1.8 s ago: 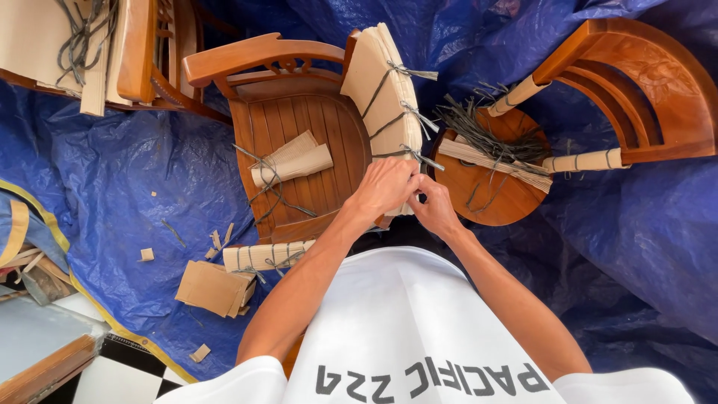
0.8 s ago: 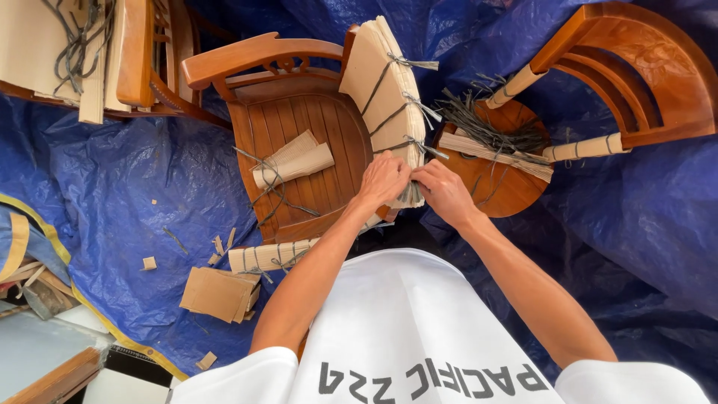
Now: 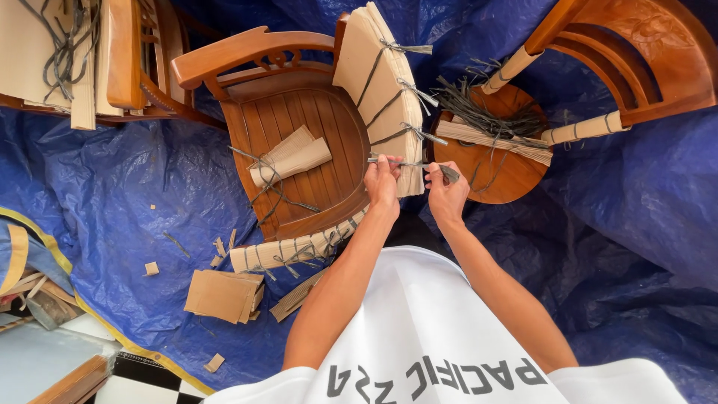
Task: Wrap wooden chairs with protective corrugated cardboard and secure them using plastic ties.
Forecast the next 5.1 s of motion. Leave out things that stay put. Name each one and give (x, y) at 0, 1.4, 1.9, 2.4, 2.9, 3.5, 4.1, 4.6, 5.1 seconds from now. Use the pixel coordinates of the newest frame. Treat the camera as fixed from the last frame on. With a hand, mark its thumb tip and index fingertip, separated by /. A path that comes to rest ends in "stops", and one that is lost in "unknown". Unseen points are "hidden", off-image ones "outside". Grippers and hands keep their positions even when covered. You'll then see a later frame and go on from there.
grey plastic tie: (413, 165) (401, 164) (402, 176) (404, 183) (409, 185) (413, 192) (412, 184) (405, 176) (361, 155)
left hand: (383, 155)/(395, 160) (388, 160)/(395, 164) (396, 158)/(400, 158) (400, 180)/(402, 173) (408, 178)/(403, 173) (407, 172)/(417, 167) (411, 173)/(405, 166) (398, 175)/(398, 168) (322, 203)/(316, 194)
right hand: (431, 162)/(429, 170) (412, 157)/(411, 158) (407, 172)/(408, 174) (405, 173)/(408, 175) (412, 178)/(413, 170) (418, 177)/(423, 173) (419, 175)/(420, 170) (429, 181)/(433, 179) (467, 234)/(467, 236)

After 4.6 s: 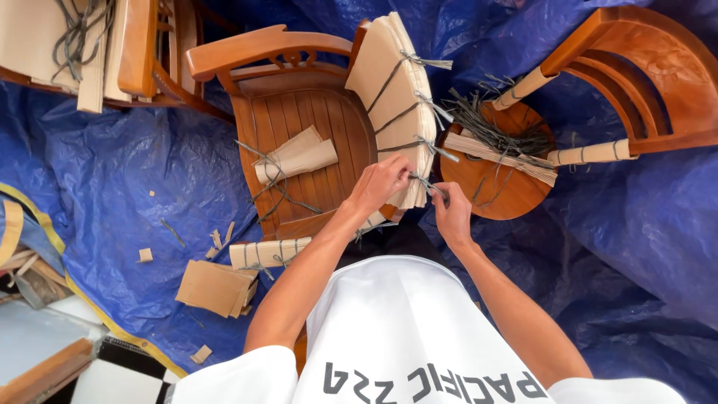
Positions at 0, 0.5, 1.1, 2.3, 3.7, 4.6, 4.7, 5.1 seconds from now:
grey plastic tie: (420, 180) (455, 137) stops
grey plastic tie: (282, 196) (282, 196) (289, 189) (422, 139) (360, 106) outside outside outside
left hand: (403, 180)/(404, 173) (320, 203)/(315, 193) (344, 198)/(335, 193) (388, 189)/(392, 186) (351, 144)/(350, 149) (350, 58)/(353, 58) (352, 56)/(355, 55) (394, 27)/(395, 21)
right hand: (432, 190)/(436, 187) (461, 246)/(460, 248) (461, 268)/(460, 268) unknown

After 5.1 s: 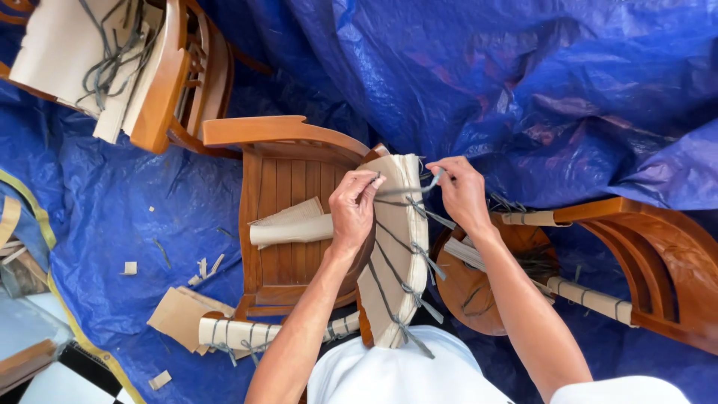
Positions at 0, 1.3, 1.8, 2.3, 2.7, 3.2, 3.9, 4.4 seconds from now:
grey plastic tie: (406, 190) (420, 136) (324, 155) (346, 225) (366, 221) (352, 222) (344, 221) (342, 218)
left hand: (379, 179)/(381, 174) (360, 141)/(363, 134) (294, 133)/(296, 127) (298, 177)/(296, 180) (308, 219)/(312, 224) (277, 288)/(278, 286) (267, 288)/(265, 290) (224, 303)/(223, 303)
right hand: (436, 168)/(430, 164) (430, 152)/(426, 147) (440, 170)/(433, 171) (446, 176)/(439, 179) (482, 191)/(477, 188) (526, 183)/(520, 176) (466, 177)/(464, 177) (487, 164)/(489, 165)

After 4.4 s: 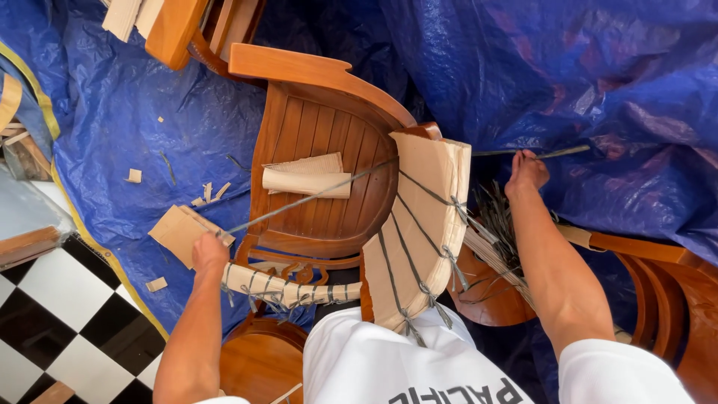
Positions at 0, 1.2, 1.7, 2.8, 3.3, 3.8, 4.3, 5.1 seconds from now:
grey plastic tie: (359, 175) (388, 140) (469, 94) (481, 176) (522, 159) (476, 164) (463, 150) (461, 162)
left hand: (222, 236)/(221, 235) (360, 124)/(359, 125) (353, 103)/(353, 105) (458, 143)/(460, 151) (525, 159)/(515, 165) (458, 137)/(469, 134) (460, 133)/(459, 152) (405, 141)/(416, 155)
right hand: (527, 152)/(530, 153) (502, 148)/(499, 151) (541, 158)/(536, 160) (494, 175)/(489, 172) (478, 170)/(475, 172) (476, 158)/(466, 162) (473, 160)/(474, 155) (485, 180)/(475, 171)

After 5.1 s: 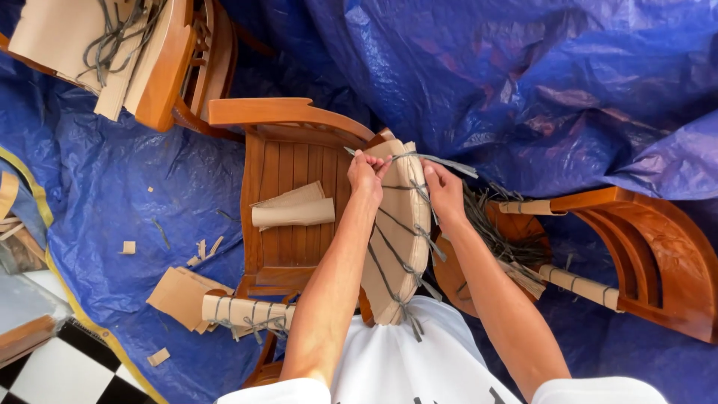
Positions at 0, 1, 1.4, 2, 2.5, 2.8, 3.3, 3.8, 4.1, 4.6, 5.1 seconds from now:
grey plastic tie: (406, 155) (386, 140) (403, 142) (407, 163) (406, 157) (407, 160) (389, 186) stops
left hand: (358, 149)/(370, 160) (377, 140)/(386, 152) (404, 125)/(407, 129) (404, 154)/(398, 140) (397, 147)/(404, 142) (396, 154)/(393, 149) (335, 181)/(328, 171) (245, 323)/(235, 316) (269, 343)/(263, 342) (301, 364)/(304, 358) (282, 341)/(283, 334)
right hand: (429, 165)/(421, 161) (403, 146)/(400, 146) (406, 152)/(410, 161) (413, 159)/(408, 153) (406, 150)/(411, 146) (413, 157)/(415, 154) (444, 208)/(457, 194) (386, 303)/(386, 291) (327, 322)/(327, 310) (313, 332)/(314, 320) (348, 343)/(348, 336)

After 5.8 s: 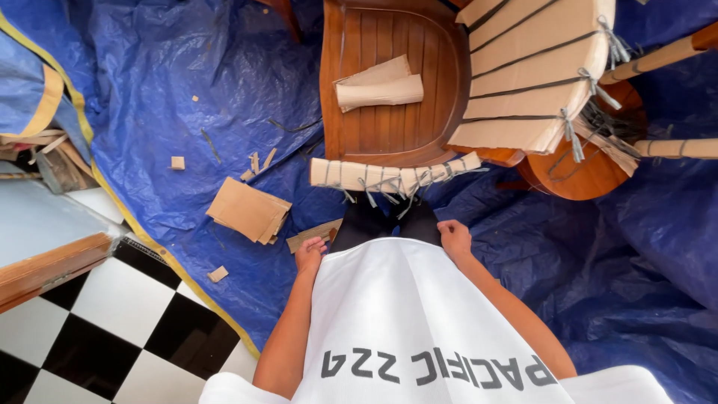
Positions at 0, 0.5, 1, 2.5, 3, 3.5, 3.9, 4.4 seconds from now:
wooden armchair with cardboard-wrapped back: (415, 84) (415, 84) (415, 84) (415, 84) (412, 47) (439, 34) (444, 54) (466, 36)
rolled corrugated cardboard pieces: (379, 86) (379, 86) (379, 86) outside outside stops
left hand: (318, 245)/(321, 238) (313, 248)/(313, 242) (284, 126)/(283, 122) outside unknown
right hand: (443, 227)/(441, 227) (411, 204)/(408, 205) (398, 184)/(395, 202) (397, 191)/(412, 211) (411, 209)/(423, 235) (420, 210)/(410, 218) (427, 193)/(415, 194) (473, 209)/(458, 211)

